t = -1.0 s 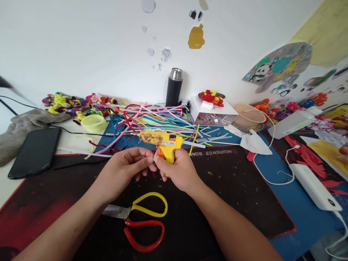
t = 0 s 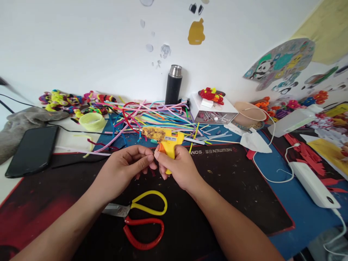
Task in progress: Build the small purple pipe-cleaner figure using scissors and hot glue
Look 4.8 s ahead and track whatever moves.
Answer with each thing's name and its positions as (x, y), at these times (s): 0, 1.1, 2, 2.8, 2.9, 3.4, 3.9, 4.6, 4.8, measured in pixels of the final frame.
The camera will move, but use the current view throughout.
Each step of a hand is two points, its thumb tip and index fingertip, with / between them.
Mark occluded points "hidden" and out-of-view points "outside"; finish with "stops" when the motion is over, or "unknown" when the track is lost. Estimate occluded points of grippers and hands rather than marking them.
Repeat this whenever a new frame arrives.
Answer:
left hand: (160, 155)/(154, 162) (132, 135)/(128, 145) stops
right hand: (148, 153)/(156, 158) (154, 147)/(156, 162) (154, 148)/(166, 172) stops

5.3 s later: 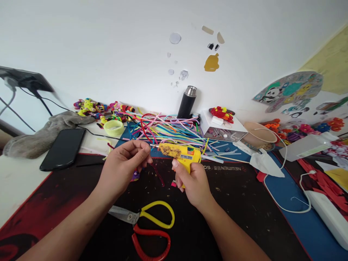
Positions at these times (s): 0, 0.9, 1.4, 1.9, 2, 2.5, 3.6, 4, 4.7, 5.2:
yellow hot glue gun: (184, 154) (184, 155) (185, 154) (185, 154) (185, 154) (199, 146) (220, 184) (222, 189) (221, 195) (221, 195)
left hand: (154, 148)/(148, 152) (152, 146)/(147, 151) (154, 147)/(148, 151) (152, 147)/(148, 151) (152, 147)/(148, 152) (151, 146)/(147, 151) (161, 154)/(154, 158) (158, 153)/(150, 157) (162, 158)/(152, 162) (159, 158)/(156, 158)
right hand: (170, 159)/(178, 184) (170, 159)/(177, 182) (170, 159)/(177, 182) (170, 158)/(177, 181) (169, 159)/(177, 180) (190, 146)/(182, 154) (222, 178)/(207, 184) (217, 181)/(212, 199) (193, 200)/(188, 210) (158, 161)/(158, 167)

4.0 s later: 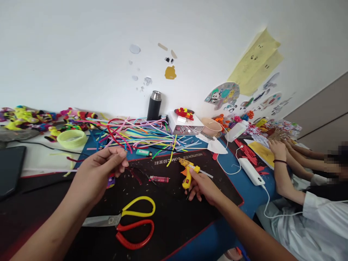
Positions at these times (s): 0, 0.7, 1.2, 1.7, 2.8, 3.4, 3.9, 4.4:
left hand: (133, 152)/(125, 158) (137, 155)/(128, 161) (135, 155)/(131, 158) (135, 158)/(131, 158) (141, 163)/(138, 164) (141, 163)/(140, 165) (139, 158)/(134, 164) (141, 159)/(136, 164)
right hand: (186, 166)/(184, 182) (168, 185)/(166, 195) (134, 158)/(134, 166) (133, 159)/(133, 162) (139, 162)/(142, 164) (140, 163)/(146, 165) (140, 160)/(142, 163) (136, 158)/(140, 161)

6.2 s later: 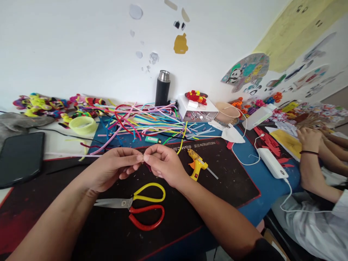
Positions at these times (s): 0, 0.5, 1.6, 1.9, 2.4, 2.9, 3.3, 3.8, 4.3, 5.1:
small purple and red pipe-cleaner figure: hidden (120, 166) (130, 155) (133, 157) stops
left hand: (148, 156)/(139, 164) (124, 145)/(118, 145) (134, 161)/(134, 150) (136, 163)/(136, 153) (136, 163)/(136, 153) (137, 163)/(137, 152) (135, 161)/(137, 152) (136, 160)/(137, 152) (134, 160)/(136, 152) (134, 162)/(137, 153)
right hand: (139, 157)/(146, 156) (142, 154)/(148, 155) (131, 164)/(140, 164) stops

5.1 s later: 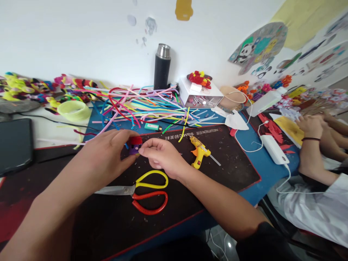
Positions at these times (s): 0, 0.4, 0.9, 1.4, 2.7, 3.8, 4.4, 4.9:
right hand: (131, 151)/(143, 151) (131, 151)/(142, 151) (136, 147)/(146, 148) (136, 148)/(143, 147) (139, 150)/(141, 148) stops

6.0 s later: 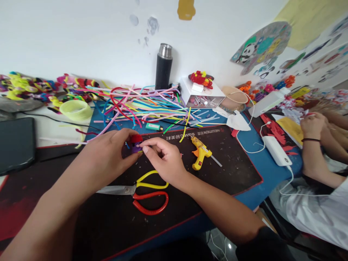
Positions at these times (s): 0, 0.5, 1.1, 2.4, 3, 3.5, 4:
small purple and red pipe-cleaner figure: (135, 144) (135, 143) (135, 142) (139, 138) (135, 133) (139, 132) (141, 134)
left hand: (137, 146)/(136, 138) (138, 147)/(136, 139) (137, 146)/(136, 137) (142, 145)/(141, 132) (140, 140)/(138, 127) (146, 142)/(144, 123) (145, 137)/(143, 125)
right hand: (143, 148)/(139, 149) (144, 147)/(140, 149) (145, 145)/(141, 146) (147, 139)/(147, 148) (138, 127)/(144, 145) (144, 128)/(149, 143) (144, 133)/(144, 141)

